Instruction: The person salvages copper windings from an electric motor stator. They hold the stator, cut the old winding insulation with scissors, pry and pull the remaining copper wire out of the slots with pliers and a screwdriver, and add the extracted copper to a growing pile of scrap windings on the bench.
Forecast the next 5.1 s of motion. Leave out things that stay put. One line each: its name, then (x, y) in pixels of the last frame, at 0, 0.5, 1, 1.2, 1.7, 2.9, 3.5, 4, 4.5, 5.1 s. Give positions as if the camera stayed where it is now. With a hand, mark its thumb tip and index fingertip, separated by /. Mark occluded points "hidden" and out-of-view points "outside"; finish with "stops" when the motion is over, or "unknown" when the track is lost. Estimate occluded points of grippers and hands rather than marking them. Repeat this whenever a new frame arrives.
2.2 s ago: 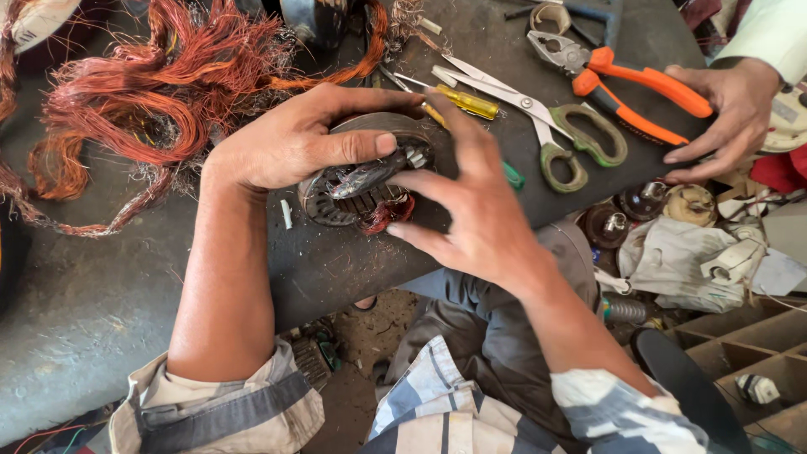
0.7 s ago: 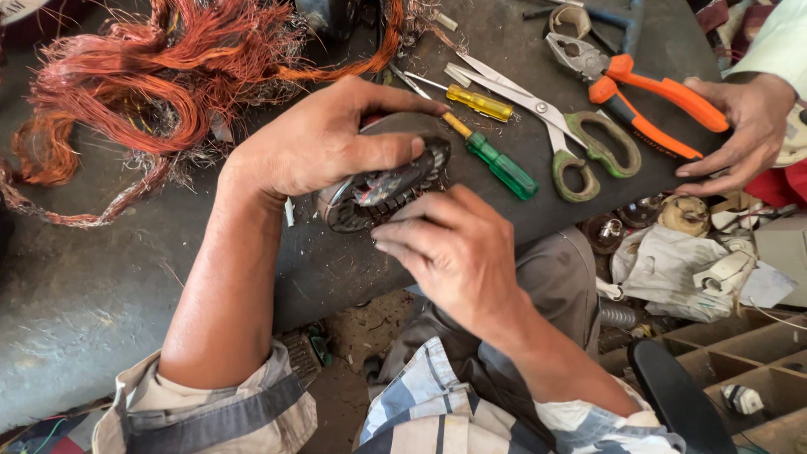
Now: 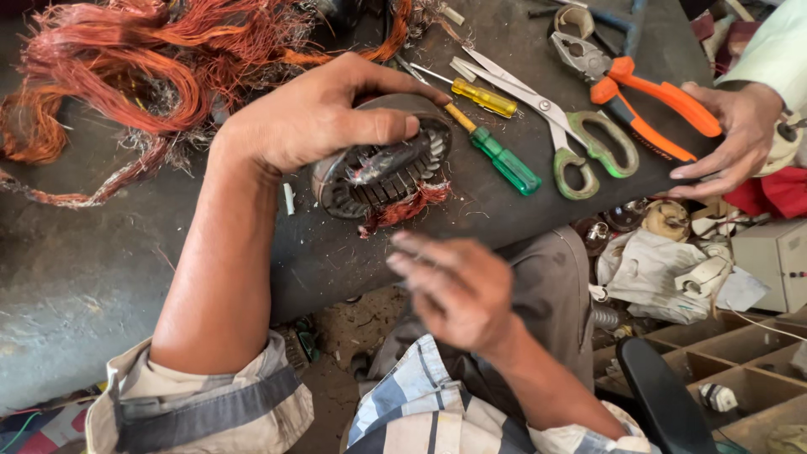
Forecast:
dark motor stator with copper windings: (382, 161) (371, 161) (367, 155) (371, 156) (394, 176) (394, 174) (402, 177) (400, 171) (397, 172) (389, 166)
green-handled scissors: (556, 119) (556, 119) (559, 127) (587, 145) (483, 341) (472, 336) (487, 330) (442, 305) (424, 262) (464, 310)
left hand: (411, 133)/(439, 101) (402, 121)/(412, 98) (397, 113)/(410, 89) (401, 118)/(414, 92) (422, 177)/(480, 103) (421, 175)/(478, 99) (431, 191)/(490, 124) (429, 191)/(493, 119) (419, 179)/(492, 99) (408, 158)/(469, 83)
right hand: (408, 269)/(391, 255) (497, 182)/(493, 159) (577, 177)/(594, 118) (592, 220)/(620, 150) (542, 404)/(471, 345) (544, 374)/(464, 344) (567, 341)/(475, 354) (489, 345)/(417, 315) (469, 283)/(401, 275) (459, 392)/(444, 311)

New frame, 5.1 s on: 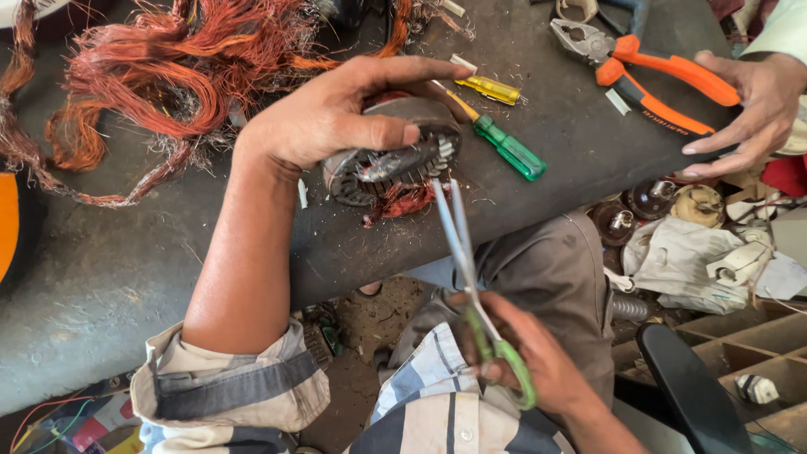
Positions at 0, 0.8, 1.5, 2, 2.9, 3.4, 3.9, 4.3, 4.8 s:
dark motor stator with copper windings: (391, 156) (360, 132) (359, 130) (353, 124) (359, 129) (363, 130) stops
green-handled scissors: (473, 295) (479, 304) (466, 293) (438, 267) (412, 233) (527, 186) (552, 109) stops
left hand: (408, 147)/(465, 72) (376, 64)/(398, 27) (375, 64)/(397, 26) (363, 59)/(389, 22) (376, 61)/(397, 7) (375, 64)/(400, 13) (382, 85)/(418, 19) (388, 88)/(422, 20) (385, 78)/(417, 18)
right hand: (470, 374)/(455, 298) (519, 369)/(463, 306) (500, 356)/(446, 294) (466, 333)/(416, 272) (432, 272)/(390, 254) (498, 258)/(525, 178) (443, 191)/(433, 149) (385, 206)/(374, 196) (397, 196)/(394, 190)

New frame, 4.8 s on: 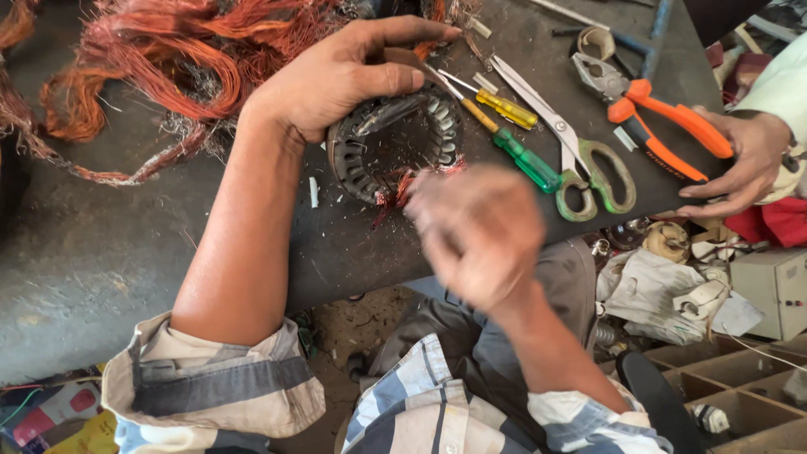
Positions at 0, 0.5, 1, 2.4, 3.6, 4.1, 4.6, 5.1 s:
dark motor stator with copper windings: (392, 139) (393, 140) (393, 138) (393, 142) (389, 136) (402, 156) stops
green-handled scissors: (567, 137) (567, 137) (567, 137) (567, 137) (567, 137) (570, 141) (577, 254) (485, 326)
green-handled screwdriver: (501, 135) (501, 135) (501, 135) (529, 266) (613, 207) (501, 136) stops
left hand: (418, 88)/(455, 34) (413, 91)/(455, 38) (409, 88)/(448, 35) (422, 93)/(455, 39) (407, 79)/(440, 34) (423, 133)/(478, 57) (422, 137)/(480, 47) (425, 141)/(477, 52)
right hand: (416, 206)/(415, 200) (424, 185)/(434, 171) (500, 153)/(507, 136) (529, 286)/(521, 258) (607, 229)/(611, 194) (577, 192)/(589, 144) (582, 325)/(576, 247) (552, 366)/(470, 330)

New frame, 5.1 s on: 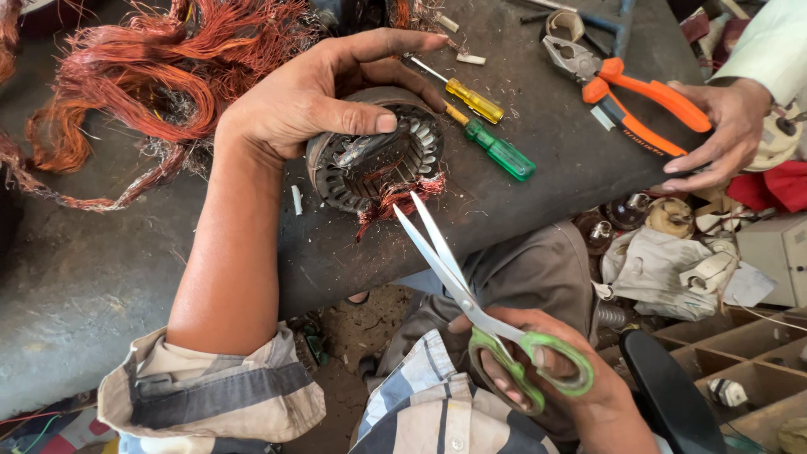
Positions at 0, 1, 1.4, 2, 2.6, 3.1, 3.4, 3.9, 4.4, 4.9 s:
green-handled scissors: (477, 317) (422, 264) (413, 253) (414, 246) (447, 310) (572, 146) (536, 101) stops
left hand: (392, 139)/(437, 47) (404, 151)/(443, 52) (401, 151)/(441, 49) (401, 157)/(439, 42) (393, 148)/(426, 42) (393, 149)/(426, 46) (397, 151)/(438, 47) (404, 148)/(445, 56) (406, 134)/(449, 64) (403, 132)/(447, 64)
right hand: (543, 350)/(466, 322) (479, 289)/(404, 273) (462, 277)/(395, 257) (467, 264)/(397, 252) (514, 360)/(431, 314) (572, 213)/(594, 138) (462, 186)/(456, 162) (398, 209)/(384, 194) (375, 248)/(384, 249) (401, 209)/(411, 180)

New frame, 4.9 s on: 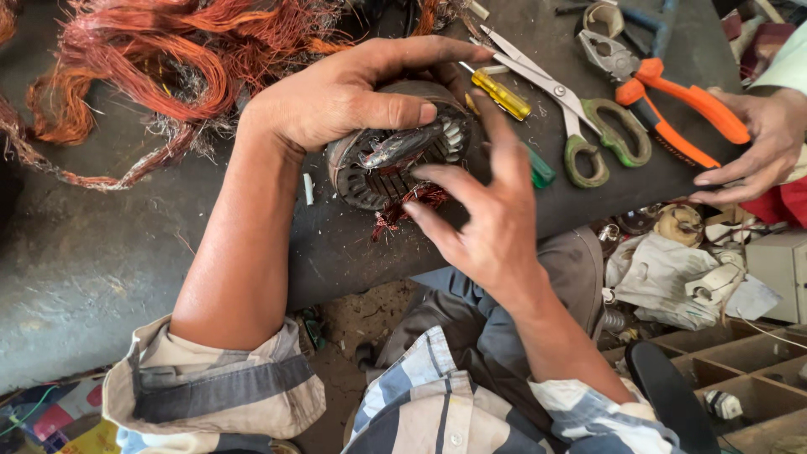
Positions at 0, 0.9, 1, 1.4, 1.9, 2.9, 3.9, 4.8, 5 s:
green-handled scissors: (570, 102) (570, 102) (570, 102) (570, 102) (573, 106) (499, 329) (516, 308) (466, 276) (457, 258)
right hand: (416, 205)/(429, 176) (433, 201)/(437, 173) (430, 198)/(435, 173) (474, 176)/(486, 149) (588, 163)/(604, 108) (569, 383)/(485, 331) (615, 315)/(486, 336) (466, 348)/(463, 256) (455, 310)/(448, 228)

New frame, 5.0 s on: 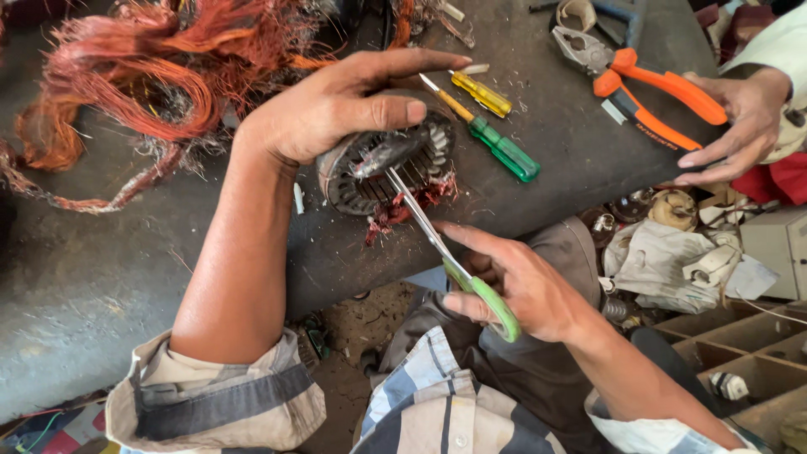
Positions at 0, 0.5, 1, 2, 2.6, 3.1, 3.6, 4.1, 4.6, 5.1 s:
dark motor stator with copper windings: (385, 151) (381, 151) (382, 151) (383, 149) (382, 148) (381, 149) (377, 150) (378, 148) (375, 144) (373, 139)
green-handled scissors: (448, 256) (454, 263) (589, 143) (543, 109) stops
left hand: (421, 125)/(463, 65) (413, 112)/(452, 54) (416, 117)/(455, 58) (414, 118)/(456, 59) (403, 120)/(453, 60) (405, 115)/(451, 63) (400, 113)/(446, 63) (396, 103)/(440, 54) (388, 86)/(433, 50) (379, 73)/(420, 49)
right hand: (450, 308)/(439, 227) (463, 319)/(449, 244) (595, 190)/(602, 121) (419, 197)/(419, 180) (430, 188)/(429, 172) (365, 227)/(381, 223) (402, 216)/(399, 194) (391, 204)/(406, 187) (389, 209)/(398, 180) (582, 153)/(585, 122)

